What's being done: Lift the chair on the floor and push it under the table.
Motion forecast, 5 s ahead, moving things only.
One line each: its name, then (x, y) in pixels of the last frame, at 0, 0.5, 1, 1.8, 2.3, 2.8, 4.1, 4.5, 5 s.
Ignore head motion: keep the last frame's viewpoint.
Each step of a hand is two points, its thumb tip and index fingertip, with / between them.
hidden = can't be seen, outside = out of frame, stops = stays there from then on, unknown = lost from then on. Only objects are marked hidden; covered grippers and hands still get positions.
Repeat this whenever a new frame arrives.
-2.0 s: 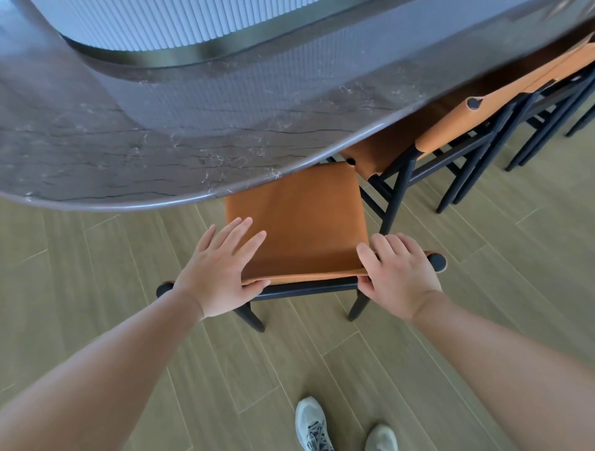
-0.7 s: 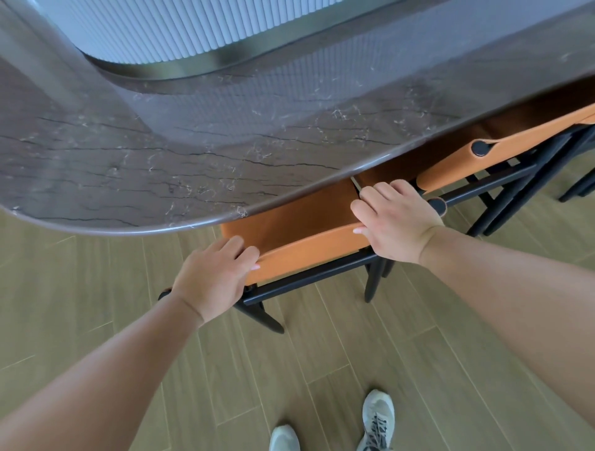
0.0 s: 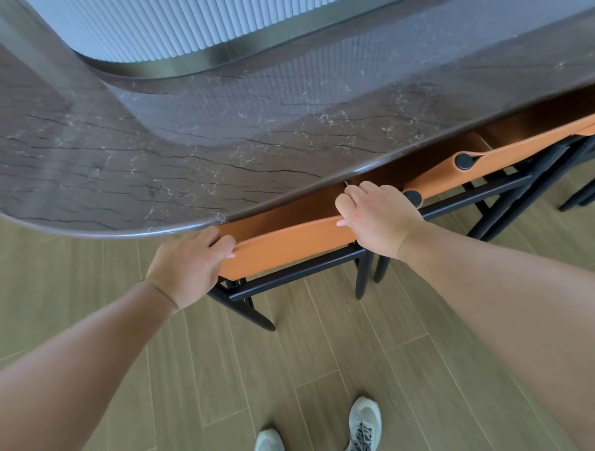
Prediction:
orange leather chair with black legs: (290, 244) (255, 240) (257, 234) (280, 232) (271, 246) (262, 270) hidden hidden hidden
left hand: (210, 260)/(218, 255) (180, 248)/(190, 235) (185, 251)/(198, 241) (211, 256)/(216, 250) (231, 260)/(219, 232) outside unknown
right hand: (346, 221)/(354, 211) (317, 221)/(327, 215) (322, 215)/(328, 210) (339, 214)/(345, 207) (326, 232)/(318, 207) (105, 258)/(111, 250) unknown

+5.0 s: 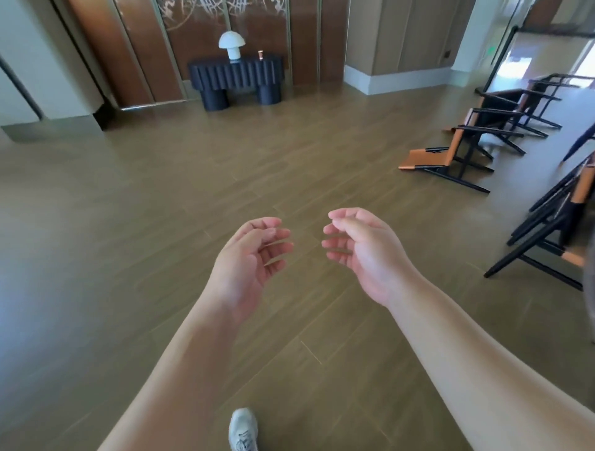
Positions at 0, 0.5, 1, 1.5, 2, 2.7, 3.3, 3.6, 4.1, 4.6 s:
left hand: (271, 232)/(278, 222) (228, 135)/(233, 129) (271, 105)/(276, 102) (334, 75)/(339, 71) (361, 75)/(365, 70) (401, 52)/(405, 52) (429, 48)/(431, 47) (429, 52)/(433, 49) (423, 41)/(426, 41) (423, 40)/(426, 42)
right hand: (336, 221)/(328, 217) (265, 134)/(261, 133) (298, 109)/(294, 107) (356, 75)/(353, 73) (379, 73)/(377, 71) (414, 56)/(412, 56) (438, 49)/(436, 48) (441, 46)/(439, 45) (433, 40)/(431, 40) (432, 41)/(431, 40)

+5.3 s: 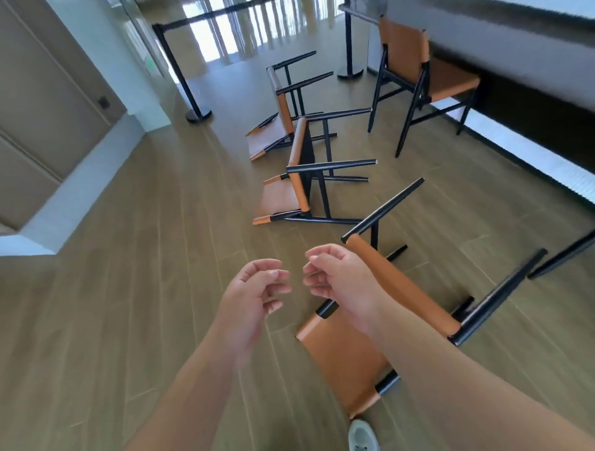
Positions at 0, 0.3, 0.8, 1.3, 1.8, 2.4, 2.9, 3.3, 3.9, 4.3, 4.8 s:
orange leather chair with black legs: (386, 312) (386, 312) (386, 312) (386, 312) (386, 312) (386, 312) (386, 312) (386, 312) (371, 323) (371, 324) (375, 319)
left hand: (276, 278)/(281, 267) (292, 227)/(300, 221) (290, 231)/(299, 230) (327, 286)/(333, 286) (332, 330)/(336, 331) (314, 351)/(330, 346) (310, 352)/(330, 349) (311, 355)/(330, 356) (312, 355)/(332, 353) (313, 357)/(333, 356) (314, 351)/(337, 357)
right hand: (315, 261)/(305, 258) (330, 231)/(324, 227) (312, 247)/(312, 242) (345, 310)/(343, 305) (342, 351)/(345, 349) (339, 393)/(343, 368) (336, 392)/(340, 366) (333, 392)/(336, 364) (332, 389)/(338, 363) (333, 390)/(338, 365) (339, 392)/(344, 362)

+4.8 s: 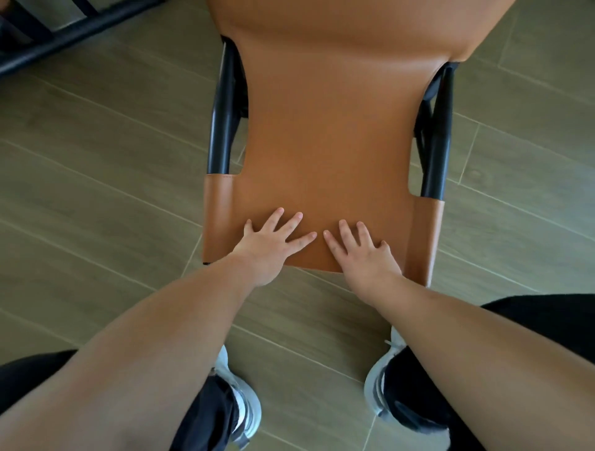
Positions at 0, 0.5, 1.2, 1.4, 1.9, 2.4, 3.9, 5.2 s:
orange leather chair with black legs: (335, 98) outside outside outside outside outside outside outside
left hand: (265, 258)/(312, 229) (254, 124)/(362, 100) unknown
right hand: (354, 276)/(329, 227) (488, 170)/(382, 89) unknown

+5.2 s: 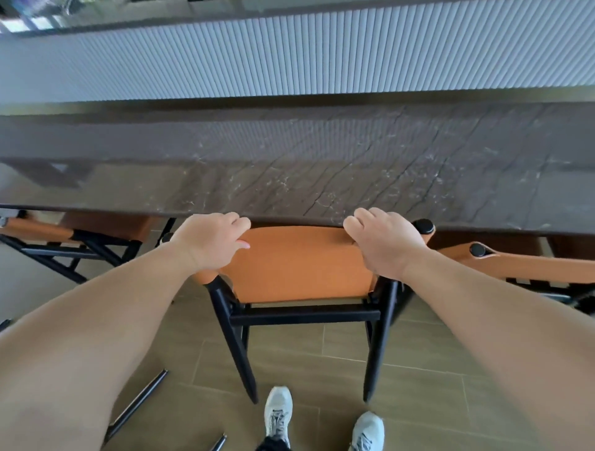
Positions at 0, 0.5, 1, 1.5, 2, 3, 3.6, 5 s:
orange leather chair with black legs: (302, 268) (273, 248) (275, 239) (307, 253) (308, 262) (306, 248) (296, 246) (311, 245)
left hand: (249, 239)/(240, 228) (220, 207)/(210, 198) (220, 200)/(202, 196) (256, 228)/(247, 226) (253, 243)/(245, 241) (253, 223)/(244, 221) (244, 217)/(237, 213) (261, 227)/(253, 224)
right hand: (369, 243)/(354, 231) (320, 234)/(311, 224) (318, 217)/(309, 206) (365, 220)/(353, 214) (371, 245)/(358, 235) (363, 242)/(350, 231) (350, 248)/(339, 239) (370, 235)/(359, 228)

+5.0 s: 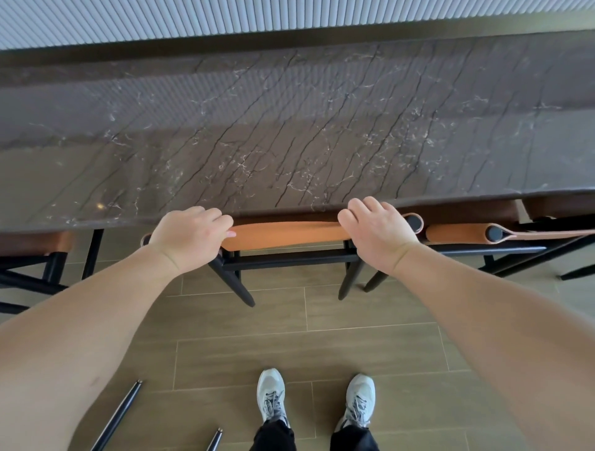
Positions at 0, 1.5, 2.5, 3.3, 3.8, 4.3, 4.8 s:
left hand: (223, 235)/(211, 236) (231, 247)/(219, 247) (151, 338)/(165, 326) outside unknown
right hand: (368, 230)/(353, 221) (366, 241)/(353, 230) (241, 328)/(236, 317) outside unknown

